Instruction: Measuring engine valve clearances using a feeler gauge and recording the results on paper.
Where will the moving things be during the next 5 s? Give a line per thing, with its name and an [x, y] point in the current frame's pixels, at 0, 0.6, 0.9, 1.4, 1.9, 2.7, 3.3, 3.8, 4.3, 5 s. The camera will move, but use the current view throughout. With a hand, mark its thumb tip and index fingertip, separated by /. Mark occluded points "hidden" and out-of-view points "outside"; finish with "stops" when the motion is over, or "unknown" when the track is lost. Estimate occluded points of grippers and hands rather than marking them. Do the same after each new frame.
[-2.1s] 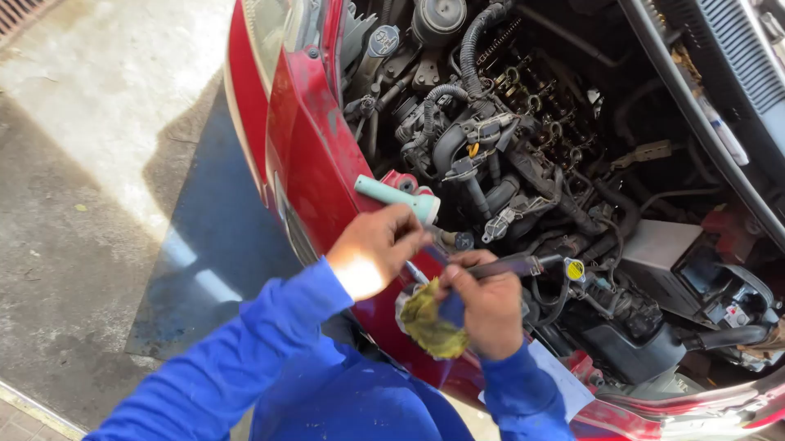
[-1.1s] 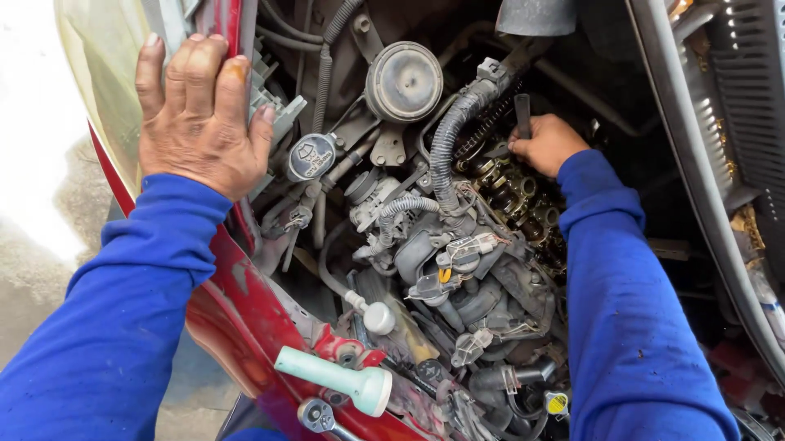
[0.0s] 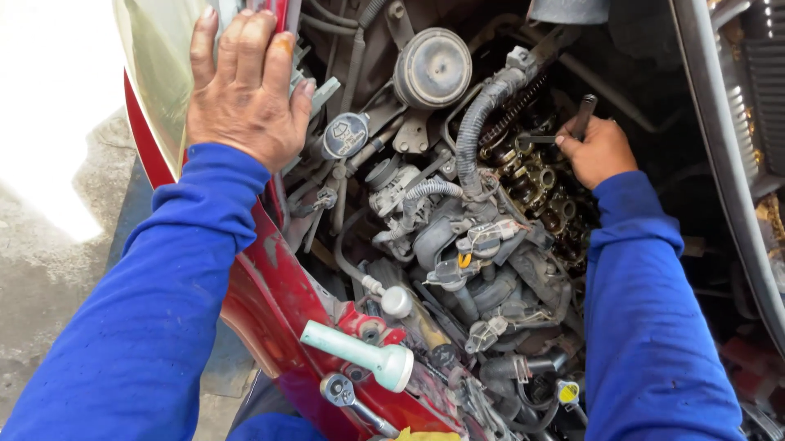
metal feeler gauge: [580, 125] [526, 126] [519, 129] [538, 118] [524, 430] outside outside outside outside outside
left hand: [310, 84]/[288, 37] [313, 83]/[291, 37] [309, 83]/[288, 38] [308, 82]/[289, 36] [378, 220]/[360, 190] outside outside outside outside outside
right hand: [560, 138]/[560, 141] [518, 144]/[520, 141] [517, 144]/[519, 136] [543, 131]/[546, 124] [495, 417]/[498, 417] outside outside outside outside outside

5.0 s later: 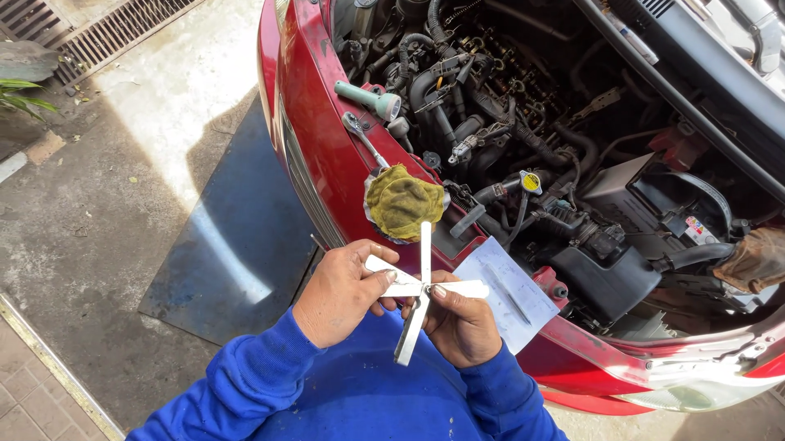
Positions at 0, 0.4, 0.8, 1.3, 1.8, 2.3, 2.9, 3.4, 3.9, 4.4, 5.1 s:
metal feeler gauge: [424, 289] [420, 288] [428, 282] [422, 271] [424, 219] [393, 125] [511, 8] [490, 25] [479, 29] [483, 30] [474, 36]
left hand: [392, 275]/[400, 263] [388, 274]/[395, 255] [399, 270]/[375, 284] [396, 240]/[397, 252] [405, 219]/[373, 241] [369, 99]/[367, 109] outside outside stops
right hand: [436, 291]/[415, 291] [429, 291]/[414, 285] [427, 277]/[424, 280] [411, 262]/[414, 269] [419, 204]/[415, 214] [388, 115]/[401, 122] [494, 23]/[491, 22] [488, 44]/[485, 43] [480, 41]/[481, 40] [482, 42]/[482, 45] [476, 38]/[476, 40]

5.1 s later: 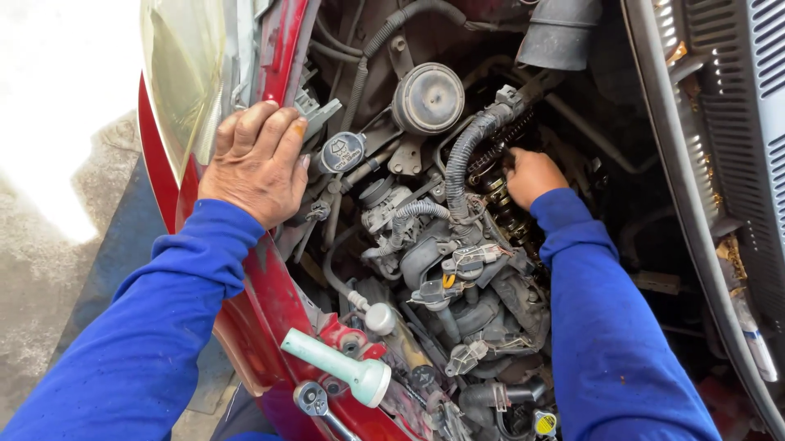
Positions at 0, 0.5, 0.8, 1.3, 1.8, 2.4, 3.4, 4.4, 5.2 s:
metal feeler gauge: [508, 159] [517, 153] [521, 152] [521, 144] [518, 151] [507, 159] outside outside outside
right hand: [511, 170]/[510, 160] [517, 163]/[514, 156] [519, 164]/[521, 160] [520, 167]/[520, 170] [513, 167]/[511, 166] [504, 168]/[502, 165] outside outside outside

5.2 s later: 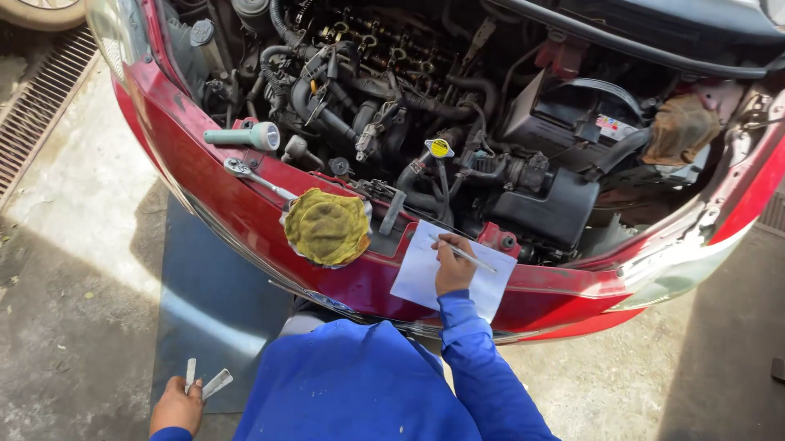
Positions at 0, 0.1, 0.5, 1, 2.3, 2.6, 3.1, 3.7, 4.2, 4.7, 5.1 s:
metal feeler gauge: [202, 386] [194, 386] [195, 358] [191, 357] [199, 370] [199, 371] [202, 369] [203, 368] stops
left hand: [198, 376]/[188, 383] [190, 378]/[179, 383] [190, 354]/[181, 358] [186, 354]/[173, 355] [195, 366]/[184, 368] [195, 367]/[184, 370] [198, 366]/[187, 369] [199, 364]/[189, 368] stops
right hand: [445, 242]/[443, 236] [440, 249]/[439, 244] [441, 253]/[446, 252] [443, 252]/[444, 249] [444, 250]/[444, 248] [437, 252]/[437, 250] [432, 252]/[432, 249] [433, 253]/[433, 249] [434, 253]/[434, 249] [445, 243]/[445, 242] [468, 255]/[471, 251]

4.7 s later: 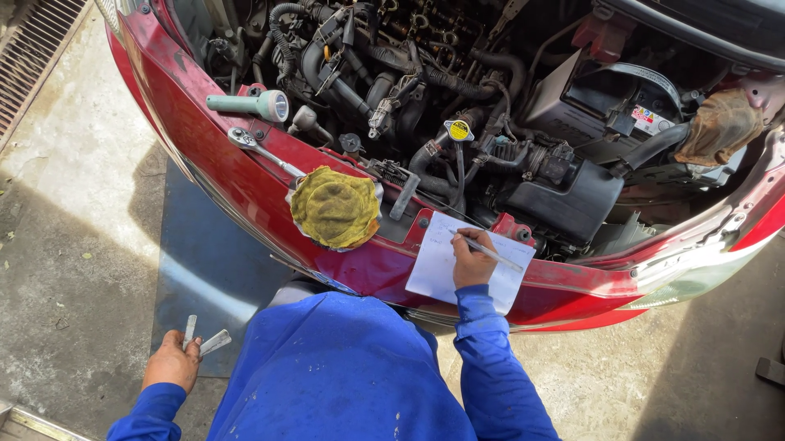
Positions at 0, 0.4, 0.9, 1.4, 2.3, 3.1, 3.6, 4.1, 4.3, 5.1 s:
metal feeler gauge: [201, 342] [204, 339] [216, 336] [220, 338] [225, 314] [342, 256] [310, 240] [310, 244] [318, 245] [325, 230]
silver pen: [487, 251] [489, 241] [468, 256] [465, 253] [470, 261] stops
left hand: [196, 339]/[187, 342] [197, 335]/[188, 338] [211, 333]/[203, 336] [214, 336]/[205, 338] [222, 311]/[218, 318] [336, 226]/[336, 232] [291, 200]/[301, 216] [305, 231]/[307, 220] [315, 203]/[309, 220] [295, 214]/[305, 207]
right hand: [458, 234]/[458, 233] [483, 249]/[485, 244] [491, 269]/[487, 259] [474, 259]/[473, 253] [442, 292]/[439, 278] [343, 271]/[349, 245] [306, 252]/[325, 242] [304, 248]/[313, 244] [315, 246]/[319, 244] [324, 234]/[321, 218]

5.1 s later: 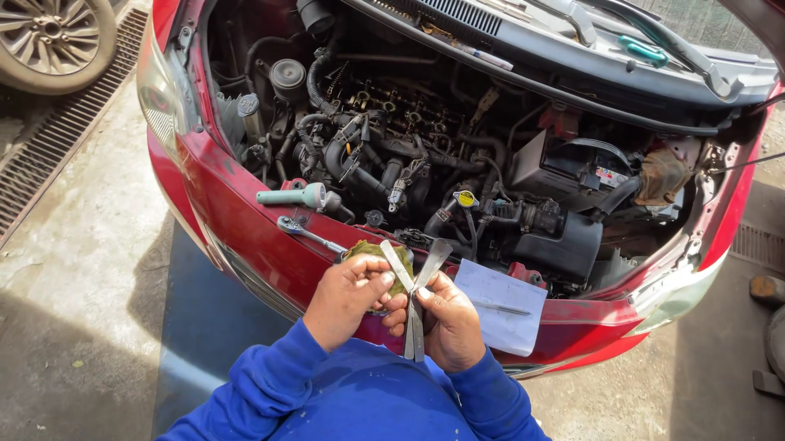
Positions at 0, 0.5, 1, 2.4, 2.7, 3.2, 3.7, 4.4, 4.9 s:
metal feeler gauge: [413, 289] [398, 295] [335, 228] [380, 101] [382, 100] [384, 100] [389, 100] [370, 96] [376, 95]
left hand: [389, 279]/[392, 273] [387, 275]/[379, 277] [307, 196]/[306, 207] [222, 113]/[213, 94] stops
right hand: [418, 291]/[406, 280] [395, 295]/[389, 288] [330, 217]/[325, 219] [380, 104]/[380, 104] [381, 105]/[383, 103] [385, 104]/[386, 103] [388, 100]/[389, 96] [372, 99]/[374, 97] [370, 98]/[369, 91]

